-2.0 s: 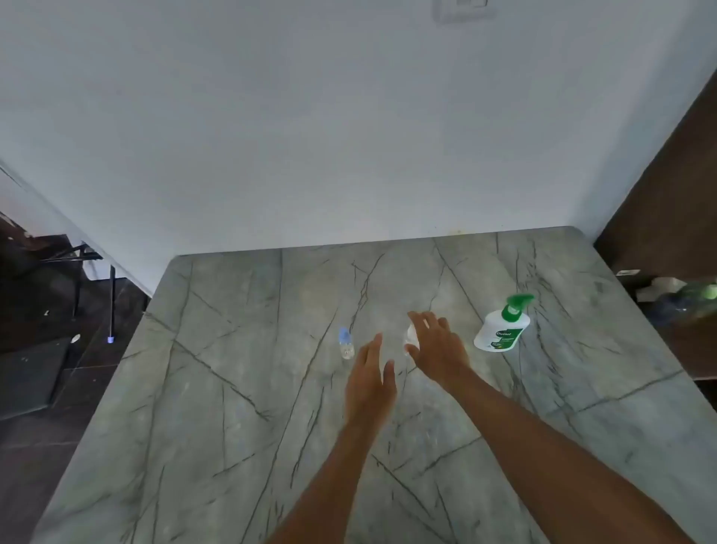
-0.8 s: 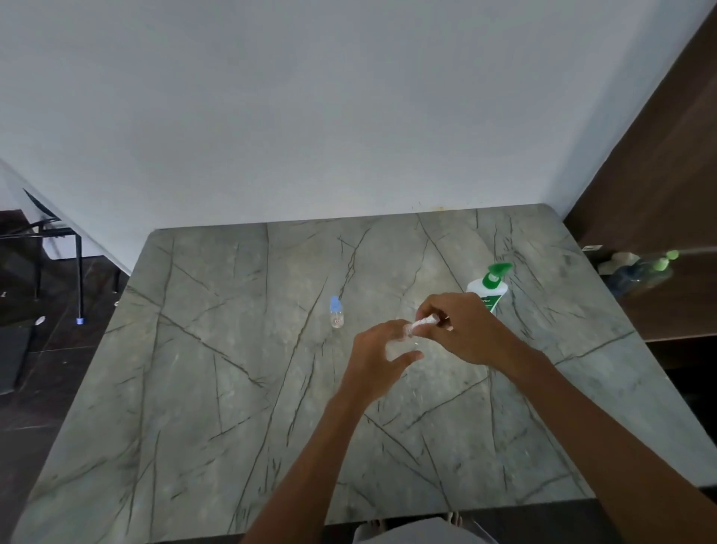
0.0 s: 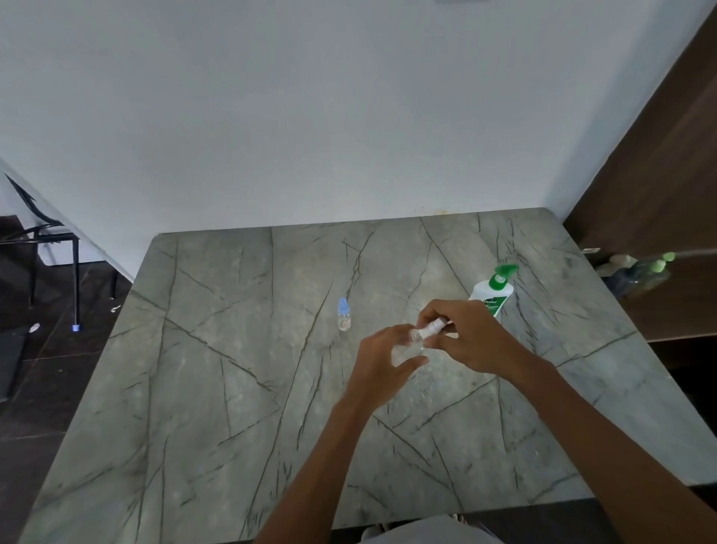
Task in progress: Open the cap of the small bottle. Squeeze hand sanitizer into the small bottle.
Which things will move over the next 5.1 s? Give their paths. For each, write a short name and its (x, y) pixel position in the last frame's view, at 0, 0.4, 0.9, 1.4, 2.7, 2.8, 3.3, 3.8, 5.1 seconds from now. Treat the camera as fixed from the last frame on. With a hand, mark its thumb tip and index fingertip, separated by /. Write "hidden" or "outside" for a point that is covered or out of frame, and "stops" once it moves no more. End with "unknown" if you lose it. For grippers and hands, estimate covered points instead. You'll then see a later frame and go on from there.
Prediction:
small clear plastic bottle: (404, 351) (404, 350) (409, 355) (387, 355) (388, 353) (393, 355) (424, 371) (429, 376) (436, 361)
white spray cap with dip tube: (432, 328) (431, 327) (439, 331) (466, 292) (370, 319) stops
white sanitizer bottle with green pump: (492, 294) (492, 294) (492, 294) (492, 294) (492, 294) (492, 294) (488, 295) (488, 303) (485, 363)
left hand: (426, 358)/(413, 326) (424, 356)/(411, 326) (430, 362)/(418, 333) (408, 357)/(396, 337) (409, 352)/(391, 332) (413, 356)/(396, 335) (445, 375)/(431, 354) (452, 377)/(435, 358) (452, 369)/(438, 353)
right hand: (419, 342)/(418, 325) (415, 347)/(414, 321) (418, 337)/(424, 325) (455, 292)/(454, 286) (422, 306)/(424, 300) (473, 303)/(477, 303) (480, 280)/(500, 261) (490, 275)/(496, 269) (480, 362)/(502, 332)

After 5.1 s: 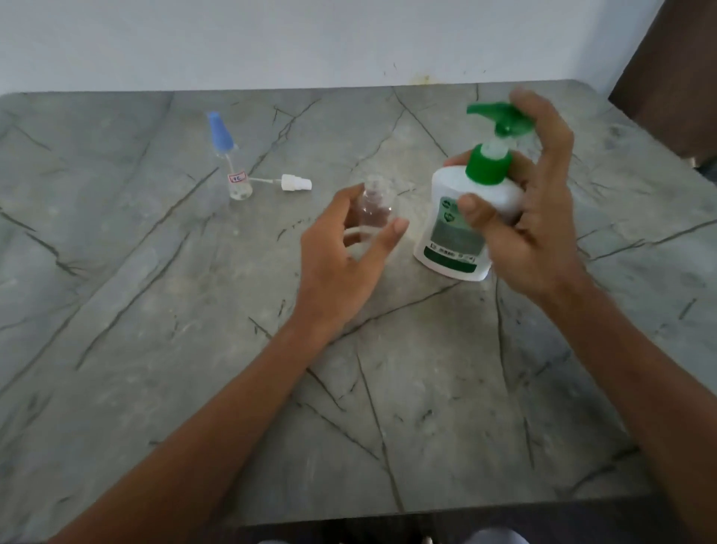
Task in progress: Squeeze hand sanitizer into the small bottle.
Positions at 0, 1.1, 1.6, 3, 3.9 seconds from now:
small clear plastic bottle: (374, 213) (348, 190) (327, 175) (330, 193) (325, 193)
white sanitizer bottle with green pump: (470, 213) (449, 221) (442, 221) (442, 227) (442, 232)
left hand: (401, 217)/(379, 197) (378, 189)/(364, 158) (353, 183)/(336, 150) (354, 187)/(346, 150) (352, 188)/(342, 150)
right hand: (458, 198)/(508, 108) (400, 208)/(423, 88) (375, 214)/(383, 104) (370, 227)/(372, 139) (367, 237)/(364, 132)

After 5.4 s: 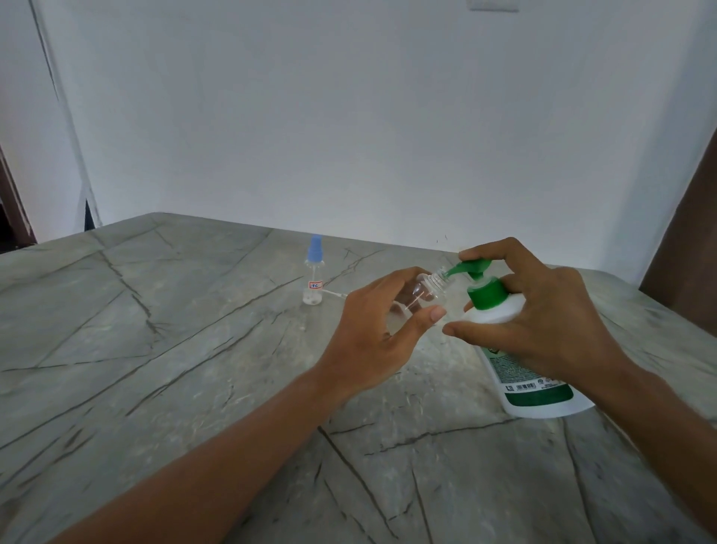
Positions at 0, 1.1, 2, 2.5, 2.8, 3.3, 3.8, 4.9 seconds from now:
right hand: (446, 337)/(463, 260) (445, 339)/(459, 253) (446, 340)/(463, 259) (449, 339)/(467, 262) (447, 343)/(457, 243) (450, 339)/(468, 262) (445, 339)/(460, 253) (446, 340)/(458, 253)

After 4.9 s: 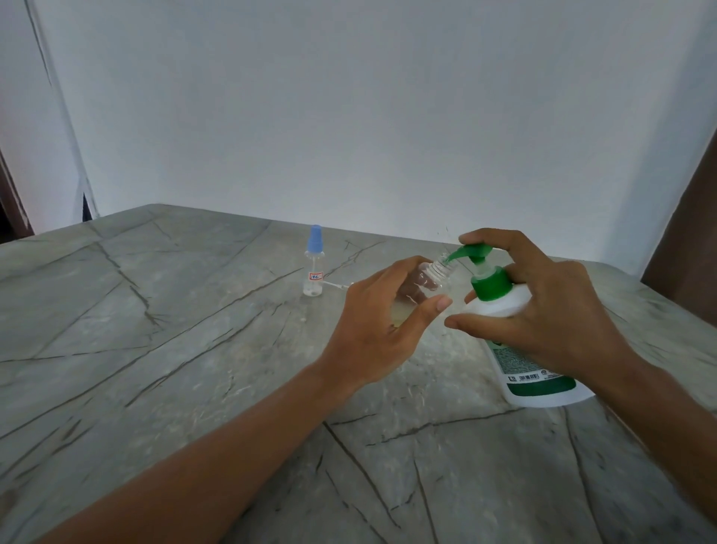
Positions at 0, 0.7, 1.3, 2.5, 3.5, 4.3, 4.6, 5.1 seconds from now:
small clear plastic bottle: (417, 290) (419, 295) (421, 294) (415, 303) (419, 306) (419, 304) (418, 301) (415, 299)
left hand: (445, 293)/(435, 263) (449, 293)/(438, 266) (449, 296)/(438, 266) (452, 313)/(431, 271) (453, 312)/(434, 274) (453, 310)/(436, 275) stops
right hand: (448, 330)/(461, 241) (448, 330)/(466, 246) (450, 326)/(468, 250) (449, 336)/(457, 253) (452, 337)/(461, 259) (452, 339)/(460, 252) stops

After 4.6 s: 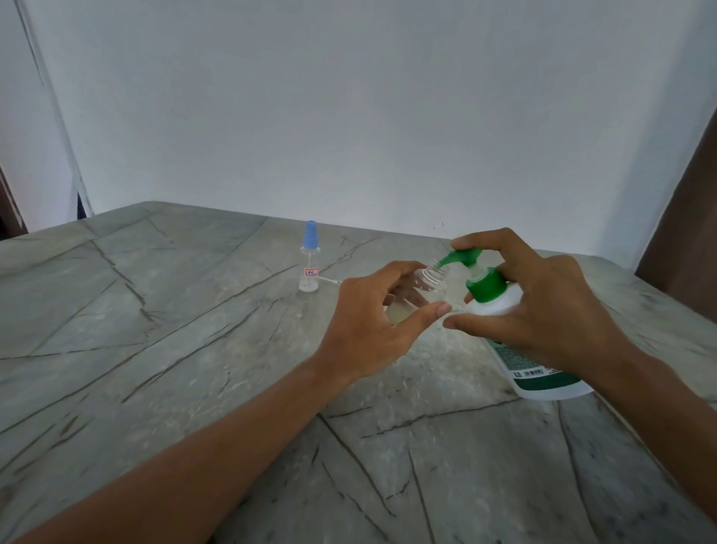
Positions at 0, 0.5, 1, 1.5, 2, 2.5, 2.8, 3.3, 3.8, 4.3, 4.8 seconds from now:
right hand: (446, 329)/(453, 245) (447, 331)/(454, 245) (447, 331)/(458, 252) (447, 331)/(456, 253) (448, 333)/(456, 245) (447, 336)/(452, 248) (449, 337)/(453, 245) (448, 334)/(451, 242) (450, 332)/(458, 259) (447, 333)/(454, 246) (446, 331)/(455, 243)

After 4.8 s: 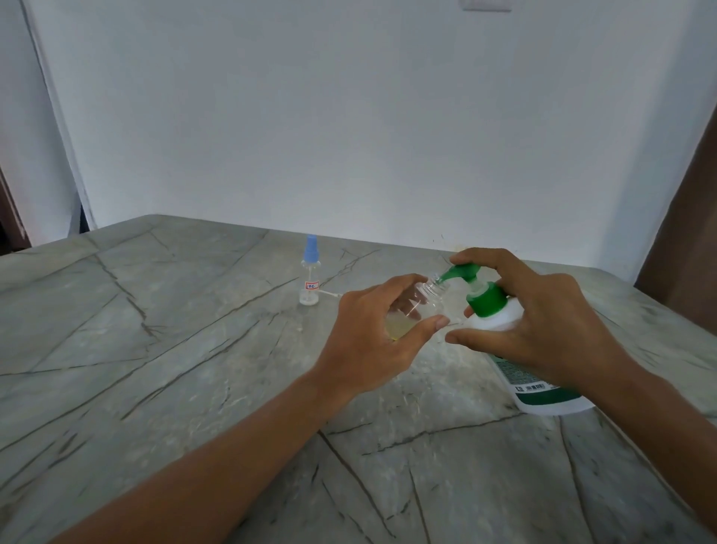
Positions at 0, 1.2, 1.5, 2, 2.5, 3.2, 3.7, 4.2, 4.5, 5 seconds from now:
white sanitizer bottle with green pump: (520, 345) (528, 347) (529, 349) (529, 350) (529, 350) (531, 352) (533, 352) (533, 353) (535, 352) (539, 355)
right hand: (445, 347)/(453, 259) (450, 336)/(462, 263) (451, 344)/(462, 260) (450, 339)/(460, 266) (451, 342)/(461, 267) (453, 346)/(462, 272) (450, 351)/(458, 263) (451, 347)/(460, 276) (451, 354)/(462, 265) (458, 357)/(468, 278)

